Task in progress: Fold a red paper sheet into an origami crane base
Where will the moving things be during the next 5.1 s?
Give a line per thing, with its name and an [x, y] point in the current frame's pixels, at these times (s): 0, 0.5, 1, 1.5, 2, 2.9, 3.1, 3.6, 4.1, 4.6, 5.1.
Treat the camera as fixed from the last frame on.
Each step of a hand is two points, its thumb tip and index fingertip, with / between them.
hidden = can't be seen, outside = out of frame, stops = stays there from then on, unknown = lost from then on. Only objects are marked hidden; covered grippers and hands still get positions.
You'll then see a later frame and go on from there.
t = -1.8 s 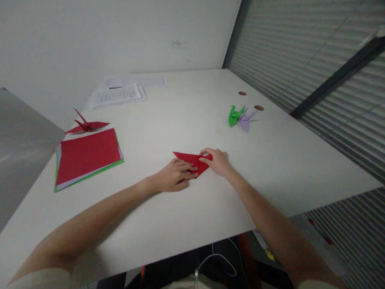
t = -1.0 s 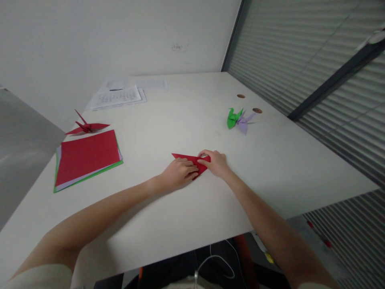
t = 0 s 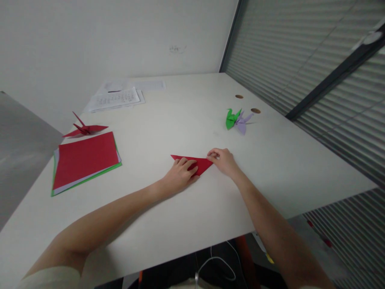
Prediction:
left hand: [198, 176]/[198, 170] [199, 176]/[198, 170] [198, 176]/[199, 170] [196, 175]/[196, 171] [196, 175]/[197, 171] [196, 175]/[202, 170] [197, 175]/[202, 171] [196, 176]/[202, 170] [196, 176]/[201, 163] [196, 175]/[201, 165] [194, 187]/[201, 177]
right hand: [208, 157]/[208, 157] [206, 156]/[211, 159] [209, 156]/[213, 159] [209, 157]/[214, 160] [210, 157]/[216, 160] [216, 151]/[217, 153] [202, 183]/[200, 172] [208, 180]/[205, 169] [206, 185]/[202, 173] [211, 182]/[203, 171] [219, 173]/[213, 164]

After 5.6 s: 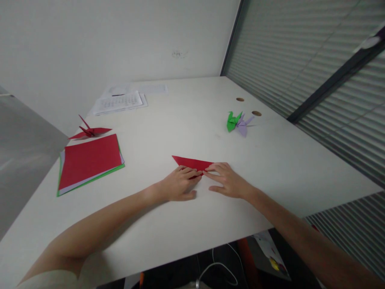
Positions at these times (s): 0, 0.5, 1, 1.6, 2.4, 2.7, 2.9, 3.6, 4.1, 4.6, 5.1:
left hand: [195, 193]/[203, 179] [196, 183]/[203, 180] [197, 183]/[198, 163] [197, 183]/[199, 165] [196, 180]/[200, 165] [196, 180]/[200, 165] [196, 180]/[199, 165] [196, 180]/[193, 157] [196, 181]/[193, 157] [196, 180]/[193, 157] [194, 177]/[192, 156]
right hand: [208, 189]/[200, 174] [219, 174]/[213, 167] [218, 174]/[212, 167] [201, 195]/[195, 180] [212, 182]/[205, 172] [218, 174]/[212, 167] [217, 173]/[213, 167] [217, 172]/[211, 165] [212, 185]/[205, 173] [214, 166]/[212, 163] [198, 167]/[198, 162]

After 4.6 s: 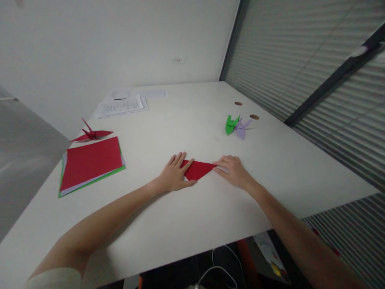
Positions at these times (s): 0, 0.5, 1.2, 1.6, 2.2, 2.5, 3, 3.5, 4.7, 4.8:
red origami paper with creases: [196, 169] [190, 170] [187, 148] [191, 153] [191, 155] [191, 162] [193, 164] [194, 166] [190, 166] [189, 168]
left hand: [195, 182]/[193, 159] [194, 179]/[192, 159] [183, 154]/[179, 144] [185, 155]/[186, 154] [179, 150]/[188, 154] [181, 151]/[190, 155] [183, 151]/[189, 152] [183, 152]/[188, 147] [181, 154]/[185, 151] [182, 155]/[185, 151]
right hand: [213, 168]/[211, 165] [197, 169]/[198, 164] [194, 164]/[198, 164] [201, 154]/[201, 154] [198, 157]/[199, 159] [194, 161]/[197, 163] [195, 160]/[198, 163] [198, 161]/[198, 166] [198, 162]/[196, 163] [198, 164]/[195, 164]

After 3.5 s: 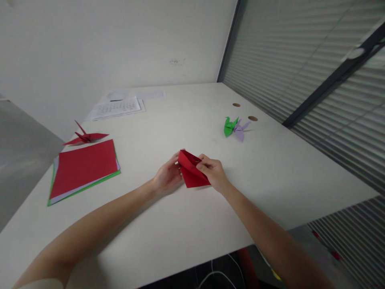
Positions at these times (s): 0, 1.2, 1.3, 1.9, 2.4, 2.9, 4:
left hand: [181, 156]/[186, 151] [179, 158]/[183, 154] [179, 159]/[183, 154] [184, 161]/[182, 151] [185, 161]/[190, 156] [183, 158]/[186, 158] [185, 160]/[188, 170]
right hand: [196, 165]/[196, 170] [196, 166]/[194, 167] [196, 168]/[194, 169] [201, 164]/[201, 166] [190, 178]/[181, 172] [208, 153]/[206, 147] [200, 158]/[203, 166]

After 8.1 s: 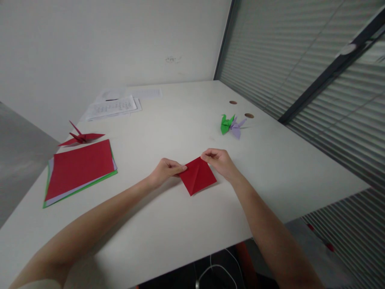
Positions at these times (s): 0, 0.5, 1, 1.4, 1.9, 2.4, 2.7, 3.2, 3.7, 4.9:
red origami paper with creases: [197, 175] [190, 158] [189, 163] [189, 164] [185, 161] [180, 156] [180, 156] [181, 156] [186, 156] [180, 163]
left hand: [188, 167]/[187, 172] [181, 162]/[186, 157] [189, 179]/[191, 178] [188, 178]/[186, 171] [189, 178]/[189, 177] [187, 178]/[186, 174] [186, 176]/[186, 173] [180, 167]/[177, 157] [184, 174]/[184, 171] [181, 168]/[180, 153]
right hand: [200, 156]/[201, 159] [190, 169]/[188, 168] [193, 173]/[186, 168] [194, 172]/[186, 169] [192, 167]/[183, 163] [193, 168]/[189, 163] [192, 168]/[188, 160] [192, 171]/[186, 164] [190, 175]/[184, 170] [188, 171]/[180, 158]

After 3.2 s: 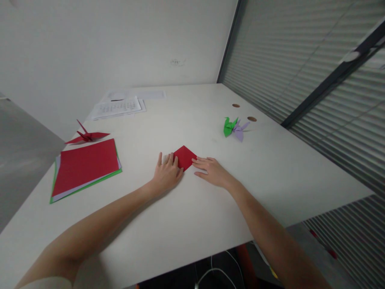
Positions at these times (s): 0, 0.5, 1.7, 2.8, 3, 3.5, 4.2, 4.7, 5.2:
red origami paper with creases: [184, 157] [189, 157] [183, 164] [182, 150] [185, 149] [186, 148] [189, 169] [192, 172] [190, 175]
left hand: [182, 168]/[180, 158] [187, 175]/[187, 172] [183, 169]/[183, 154] [163, 140]/[163, 146] [163, 136]/[163, 142] [164, 136]/[172, 142] [184, 153]/[186, 157] [189, 158]/[188, 159] [185, 156]/[183, 169]
right hand: [194, 172]/[189, 165] [192, 176]/[187, 171] [191, 172]/[183, 159] [202, 156]/[202, 152] [204, 154]/[204, 153] [205, 154]/[204, 153] [197, 161]/[194, 162] [196, 163]/[197, 165] [198, 159]/[196, 166]

